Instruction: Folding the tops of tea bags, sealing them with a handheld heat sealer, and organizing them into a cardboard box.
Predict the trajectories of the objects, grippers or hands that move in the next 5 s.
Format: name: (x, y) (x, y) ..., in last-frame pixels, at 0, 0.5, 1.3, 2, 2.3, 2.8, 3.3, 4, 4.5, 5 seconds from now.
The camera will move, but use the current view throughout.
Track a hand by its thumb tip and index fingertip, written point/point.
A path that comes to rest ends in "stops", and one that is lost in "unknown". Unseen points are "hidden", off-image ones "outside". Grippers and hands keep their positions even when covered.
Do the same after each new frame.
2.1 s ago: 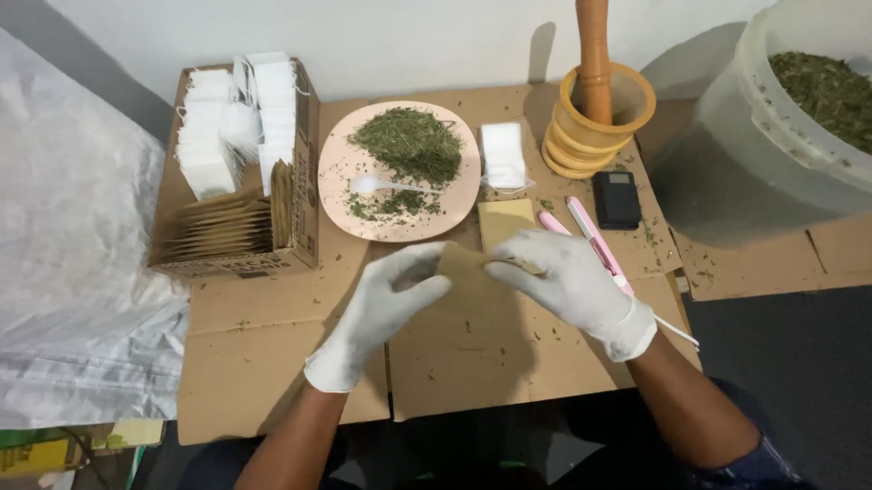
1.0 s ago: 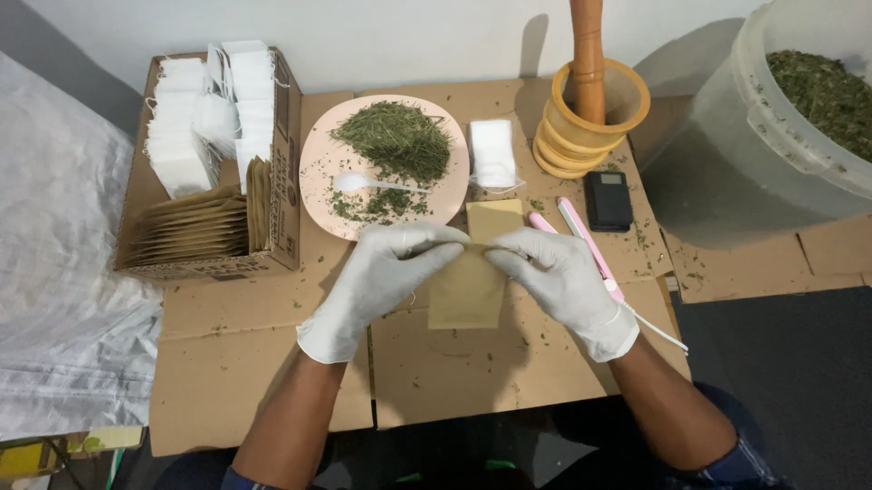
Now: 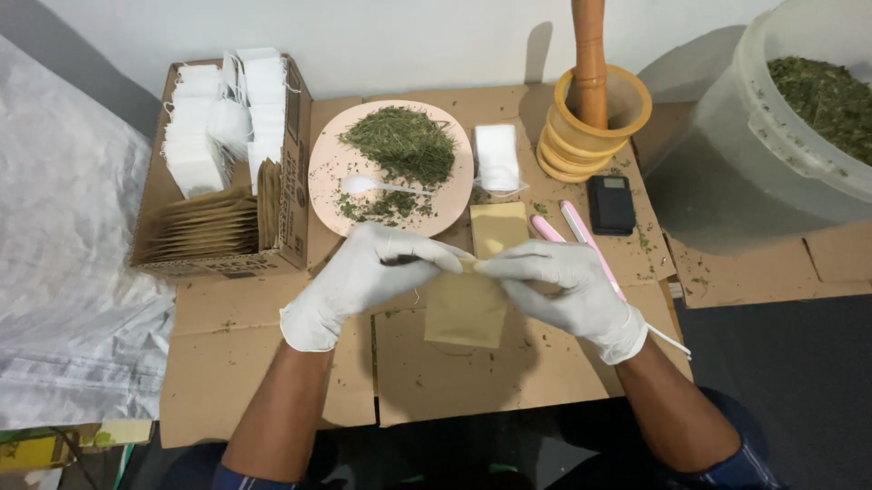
brown paper pouch: (466, 305) (474, 258) (475, 282) (474, 284) (472, 262) (443, 272) (442, 273) (465, 295) (465, 300) (461, 309)
pink handheld heat sealer: (578, 238) (578, 238) (578, 238) (578, 238) (578, 238) (580, 255) (568, 247) (510, 269) (508, 272) (491, 287)
left hand: (449, 269)/(465, 261) (446, 259)/(467, 237) (467, 252)/(475, 238) (474, 260)/(476, 257) (475, 273)/(470, 261) (437, 281)/(437, 262) (432, 284)/(435, 262) (457, 301)/(463, 283) (460, 300)/(464, 279) (468, 299)/(468, 258)
right hand: (500, 283)/(481, 269) (492, 269)/(486, 235) (500, 254)/(492, 255) (497, 241)/(498, 238) (552, 241)/(562, 212) (562, 280)/(598, 242) (571, 271)/(580, 231) (508, 293)/(509, 251) (507, 291)/(503, 261) (491, 303)/(488, 278)

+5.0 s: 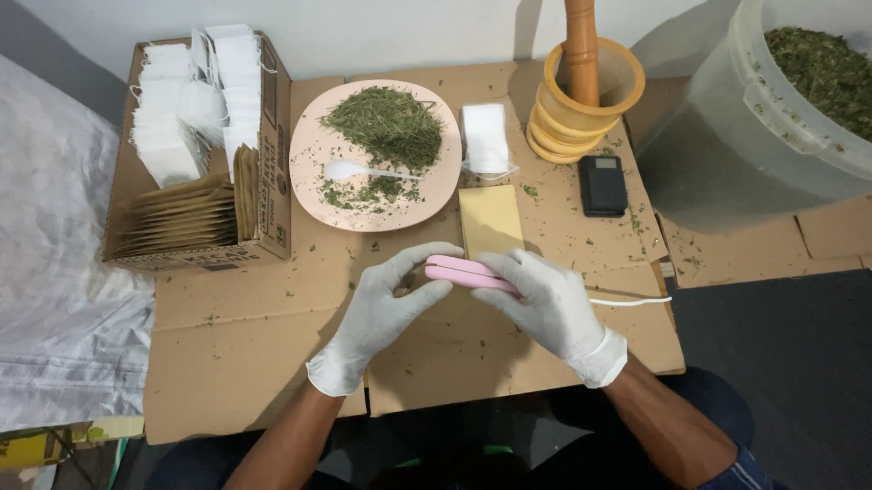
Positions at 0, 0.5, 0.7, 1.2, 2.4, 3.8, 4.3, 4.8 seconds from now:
brown paper pouch: (450, 297) (447, 300) (447, 300) (448, 301) (446, 304) (459, 279) stops
pink handheld heat sealer: (478, 275) (477, 275) (476, 272) (475, 271) (477, 270) (501, 251) stops
left hand: (457, 287)/(456, 244) (455, 283)/(454, 247) (453, 281)/(453, 245) (452, 283)/(453, 247) (453, 280)/(452, 249) (437, 264)/(448, 244) stops
right hand: (481, 290)/(477, 264) (480, 290)/(476, 261) (482, 290)/(474, 255) (482, 287)/(474, 257) (483, 287)/(477, 260) (498, 263)/(492, 229) stops

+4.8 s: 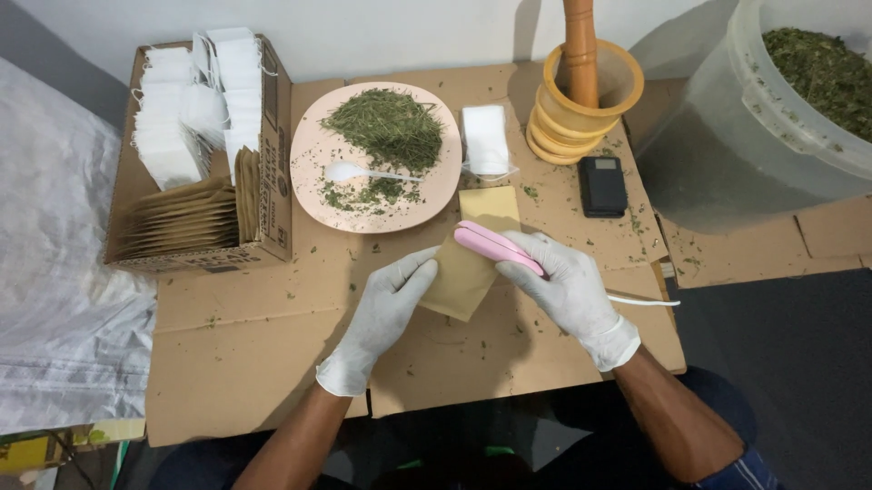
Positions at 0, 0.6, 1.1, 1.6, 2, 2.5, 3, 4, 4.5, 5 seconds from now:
pink handheld heat sealer: (503, 250) (502, 251) (500, 251) (502, 252) (502, 252) (501, 252) (501, 253) (501, 252) (501, 253) (543, 225)
right hand: (498, 261)/(492, 231) (498, 266)/(494, 233) (500, 265)/(494, 233) (496, 263)/(492, 232) (500, 265)/(494, 235) (501, 266)/(496, 233) (499, 266)/(493, 233) (497, 266)/(491, 234) (498, 265)/(492, 232) (530, 254)/(537, 206)

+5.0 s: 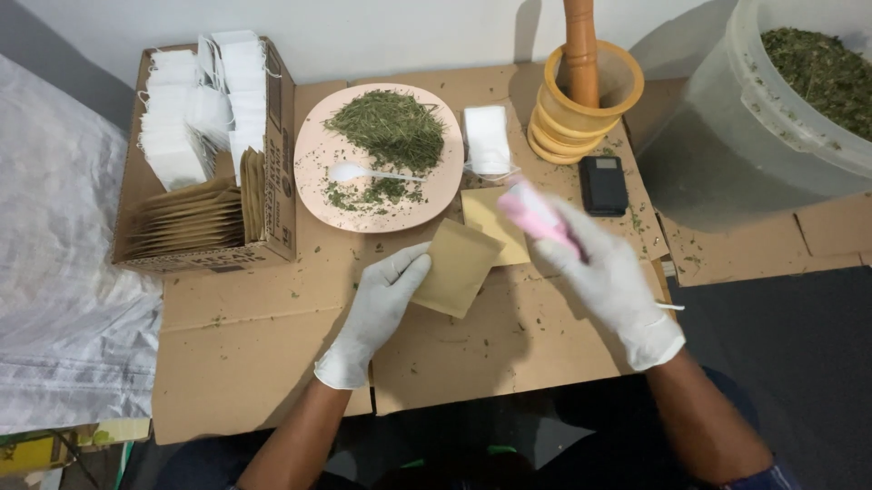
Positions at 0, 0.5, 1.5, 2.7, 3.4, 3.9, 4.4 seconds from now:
brown paper pouch: (456, 268) (447, 262) (419, 232) (189, 160) (232, 173) (248, 188) (253, 187)
pink handheld heat sealer: (545, 223) (576, 225) (579, 241) stops
left hand: (432, 259)/(439, 242) (423, 251)/(429, 234) (387, 229)/(396, 212) (155, 157)/(176, 183) (226, 174)/(216, 156) (240, 186)/(233, 161) (246, 189)/(240, 166)
right hand: (532, 252)/(539, 205) (566, 243)/(591, 210) (494, 259)/(486, 238) (475, 302)/(463, 283) (470, 307)/(462, 290) stops

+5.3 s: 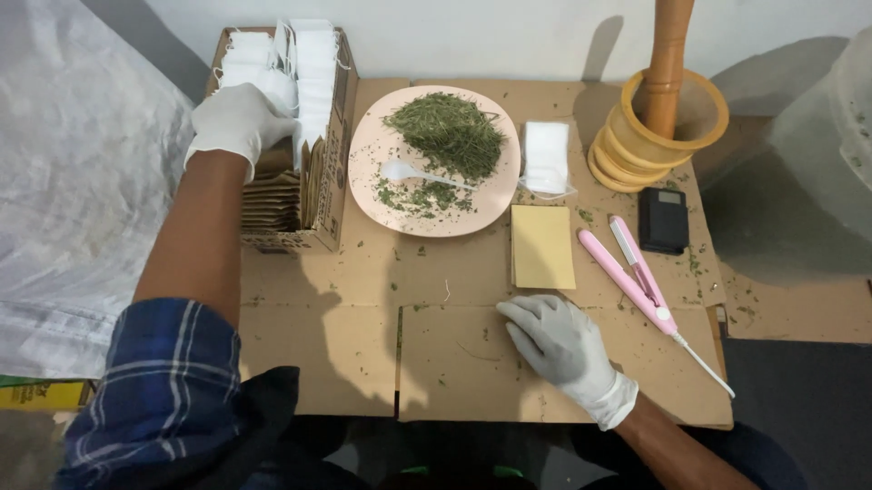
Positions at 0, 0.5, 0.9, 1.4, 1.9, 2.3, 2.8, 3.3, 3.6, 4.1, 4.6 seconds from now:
left hand: (293, 126)/(280, 132) (287, 128)/(288, 128) (288, 116)/(291, 124) (310, 154)/(291, 136) (310, 168)/(297, 136) (308, 160)/(293, 135) (300, 153)/(292, 137) (311, 131)/(289, 119) (313, 144)/(292, 140) (307, 147)/(292, 120) (290, 121)/(288, 93)
right hand: (511, 324)/(503, 305) (509, 324)/(501, 304) (509, 322)/(501, 304) (509, 325)/(503, 307) (509, 326)/(502, 307) (466, 261)/(435, 233) (319, 164)/(275, 158) (332, 183)/(317, 187) (329, 177)/(312, 180) (313, 174)/(300, 178) (299, 178)/(297, 178)

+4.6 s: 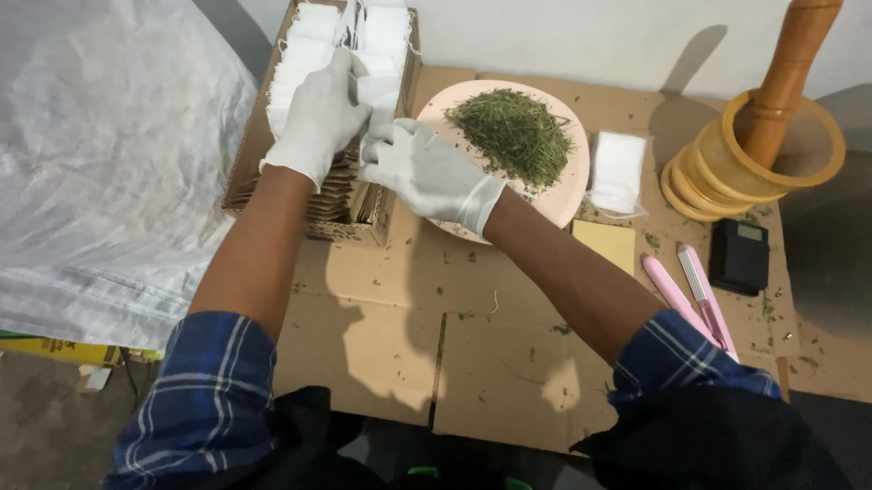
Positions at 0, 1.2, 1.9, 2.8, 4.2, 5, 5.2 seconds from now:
white tea bag: hidden hidden hidden (353, 95) (582, 346) (575, 332) (572, 324)
left hand: (357, 109)/(360, 79) (343, 128)/(336, 153) (335, 133)/(329, 160) (334, 95)/(343, 96) (558, 337)/(569, 327) (553, 327)/(558, 318) (539, 319)/(548, 326)
right hand: (369, 175)/(367, 176) (373, 167)/(370, 169) (371, 166)/(363, 167) (644, 179)/(631, 115) (628, 325)/(594, 294) (657, 315)/(658, 302) (732, 330)/(778, 307)

